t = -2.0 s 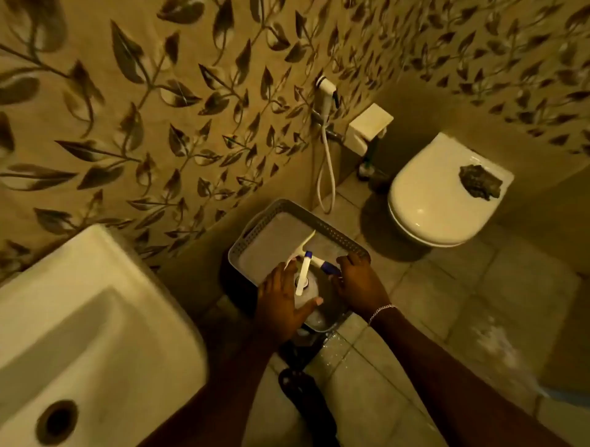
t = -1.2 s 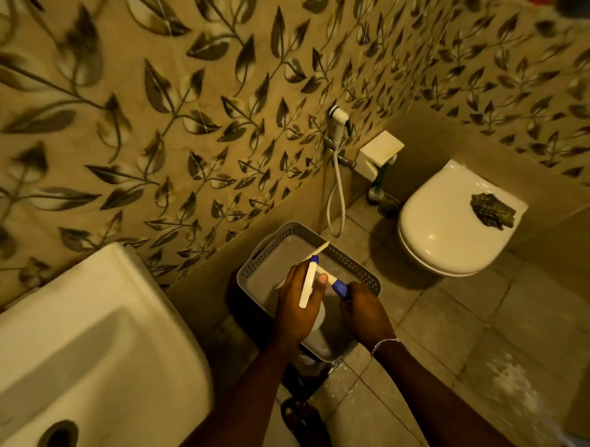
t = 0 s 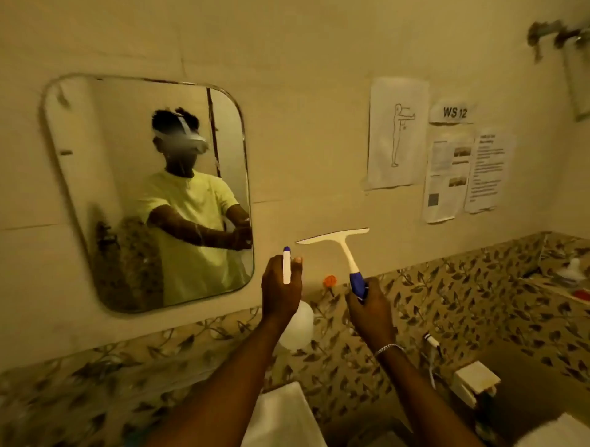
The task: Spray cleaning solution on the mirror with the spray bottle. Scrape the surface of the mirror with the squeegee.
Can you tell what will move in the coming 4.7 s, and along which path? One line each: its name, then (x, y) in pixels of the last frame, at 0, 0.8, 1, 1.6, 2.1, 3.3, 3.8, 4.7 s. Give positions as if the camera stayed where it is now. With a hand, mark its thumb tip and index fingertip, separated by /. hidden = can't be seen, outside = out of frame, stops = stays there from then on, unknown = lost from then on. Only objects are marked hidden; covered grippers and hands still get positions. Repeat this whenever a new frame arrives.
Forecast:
white spray bottle: (292, 304) (108, 261) (104, 252) (114, 247) (130, 295) (131, 404) (104, 397) (90, 406)
white squeegee with blue handle: (350, 260) (194, 168) (186, 153) (192, 145) (193, 165) (153, 167) (99, 101) (140, 295)
left hand: (297, 257)/(294, 264) (104, 187)/(112, 192) (100, 177)/(105, 180) (112, 177)/(116, 185) (126, 230)/(130, 234) (137, 333)/(139, 346) (111, 329)/(116, 340) (99, 338)/(102, 338)
right hand: (347, 292)/(355, 292) (197, 193)/(198, 203) (188, 178)/(189, 186) (197, 164)/(190, 175) (199, 184)/(190, 197) (157, 190)/(153, 201) (99, 113)/(104, 130) (136, 319)/(132, 332)

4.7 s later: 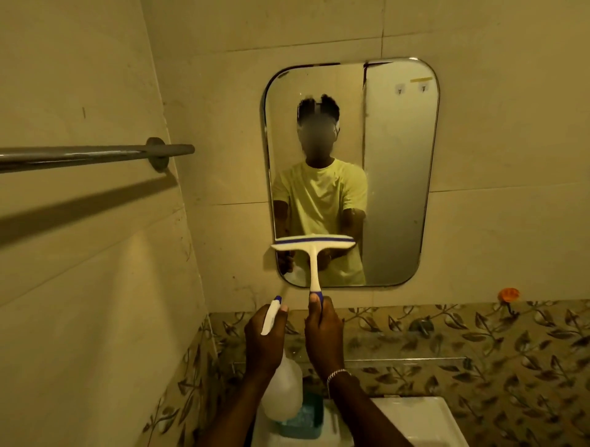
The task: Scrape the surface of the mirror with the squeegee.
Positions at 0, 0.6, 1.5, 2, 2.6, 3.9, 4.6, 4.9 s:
white spray bottle: (280, 365) (295, 336) (366, 254) (385, 290) (383, 356) (313, 358) (305, 380) (315, 346)
white squeegee with blue handle: (314, 274) (352, 313) (424, 281) (450, 291) (466, 297) (323, 147) (355, 283) (402, 120)
left hand: (283, 306)/(287, 307) (299, 280)/(301, 280) (376, 193)/(377, 197) (392, 229)/(397, 234) (389, 292)/(389, 301) (313, 303)/(315, 308) (305, 328)/(307, 331) (313, 294)/(316, 290)
right hand: (313, 297)/(307, 307) (351, 334)/(340, 347) (421, 306)/(401, 314) (448, 313)/(425, 321) (460, 322)/(438, 328) (324, 167)/(318, 179) (354, 307)/(342, 318) (404, 133)/(385, 156)

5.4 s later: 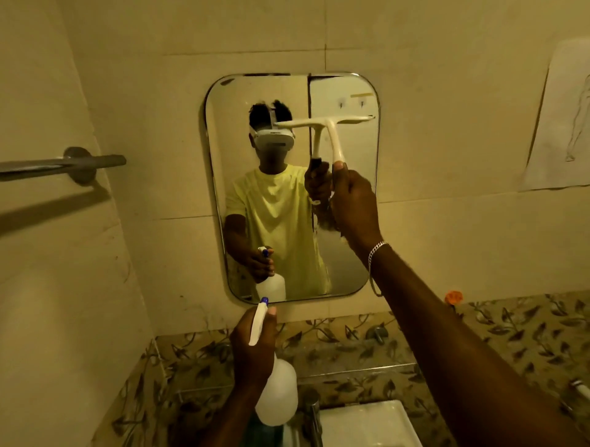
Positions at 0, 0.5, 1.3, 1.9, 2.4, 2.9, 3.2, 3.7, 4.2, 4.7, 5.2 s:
white spray bottle: (273, 367) (273, 375) (281, 378) (282, 379) (273, 377) (265, 381) (260, 389) (254, 393) (245, 401) (237, 409) (244, 404)
white squeegee with blue handle: (336, 147) (336, 324) (377, 98) (364, 311) (358, 200) (312, 133) (317, 291) (305, 215) (257, 109) (271, 317) (293, 184)
left hand: (272, 309)/(275, 315) (272, 316)/(276, 322) (280, 320)/(282, 323) (280, 320)/(283, 326) (270, 321)/(274, 325) (262, 326)/(264, 328) (262, 333)/(265, 325) (255, 337)/(257, 339) (245, 341)/(243, 335) (237, 350)/(238, 347) (243, 348)/(238, 341)
right hand: (339, 160)/(325, 185) (338, 346)/(330, 354) (379, 110)/(365, 136) (367, 330)/(355, 342) (359, 220)/(346, 238) (316, 151)/(305, 168) (319, 315)/(310, 323) (308, 241)/(296, 254) (260, 126)/(258, 142) (271, 338)/(265, 343) (294, 208)/(281, 222)

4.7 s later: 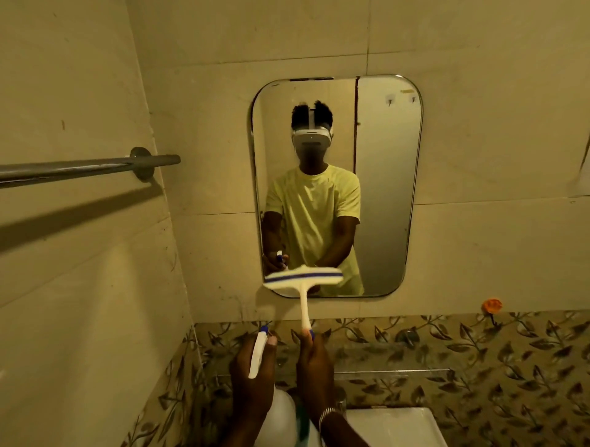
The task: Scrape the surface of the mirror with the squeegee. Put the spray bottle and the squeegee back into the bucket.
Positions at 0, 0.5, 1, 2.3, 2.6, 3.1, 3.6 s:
white spray bottle: (273, 394) (278, 391) (282, 388) (391, 424) outside outside outside
white squeegee with blue handle: (304, 312) (334, 183) (312, 171) (463, 412) outside outside outside
left hand: (273, 339)/(274, 337) (278, 339)/(273, 332) (281, 338)/(280, 333) (397, 371)/(399, 371) (499, 398)/(498, 400) outside outside
right hand: (304, 332)/(298, 336) (335, 206)/(321, 219) (318, 185)/(307, 201) (470, 441)/outside outside outside outside

